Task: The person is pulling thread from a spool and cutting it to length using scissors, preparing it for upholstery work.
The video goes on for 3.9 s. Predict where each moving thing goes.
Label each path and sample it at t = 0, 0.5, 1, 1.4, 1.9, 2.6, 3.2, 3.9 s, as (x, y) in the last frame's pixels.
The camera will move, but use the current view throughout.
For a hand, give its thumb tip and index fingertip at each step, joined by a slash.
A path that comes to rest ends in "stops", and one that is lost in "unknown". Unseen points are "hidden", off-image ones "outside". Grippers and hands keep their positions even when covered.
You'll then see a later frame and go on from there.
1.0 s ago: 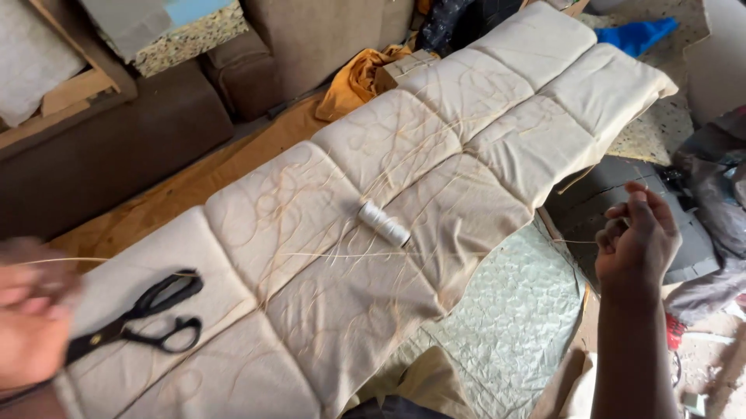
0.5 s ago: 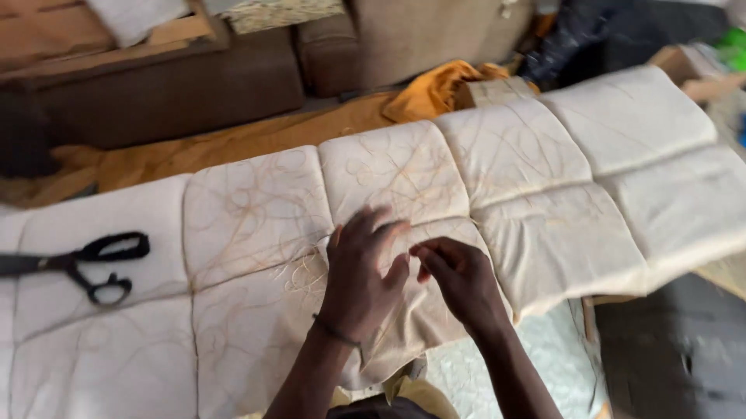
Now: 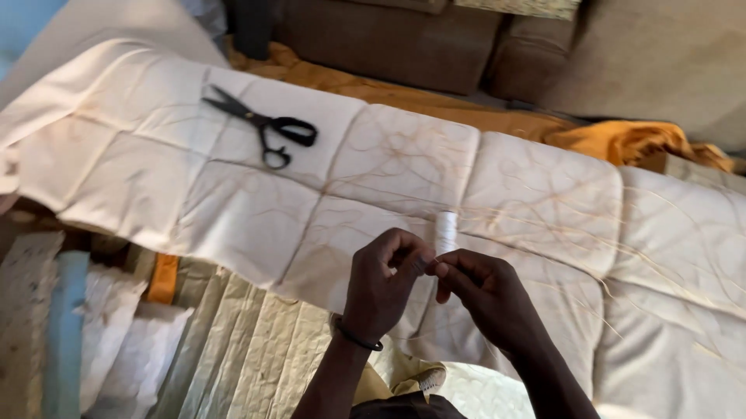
black scissors: (263, 123) (263, 123) (263, 123) (264, 121) (258, 50) (76, 54) stops
long metal upholstery needle: hidden (185, 155) (185, 155) (191, 146) (210, 163) (222, 160) (179, 138) (181, 146)
length of beige thread: (429, 265) (280, 203) (159, 101) (155, 113) (207, 115) (228, 128) (180, 78) (188, 106)
left hand: (426, 250)/(423, 257) (73, 157)/(93, 180) (111, 107)/(115, 110) (186, 119)/(190, 123) (207, 97)/(212, 92) (218, 102)/(230, 110) (135, 42)/(203, 65) (155, 51)/(171, 61)
right hand: (439, 267)/(429, 278) (475, 200)/(462, 196) (392, 135)/(398, 110) (255, 124)/(267, 112) (244, 51)/(264, 40) (81, 59)/(88, 48) (178, 74)/(194, 71) (218, 95)/(231, 104)

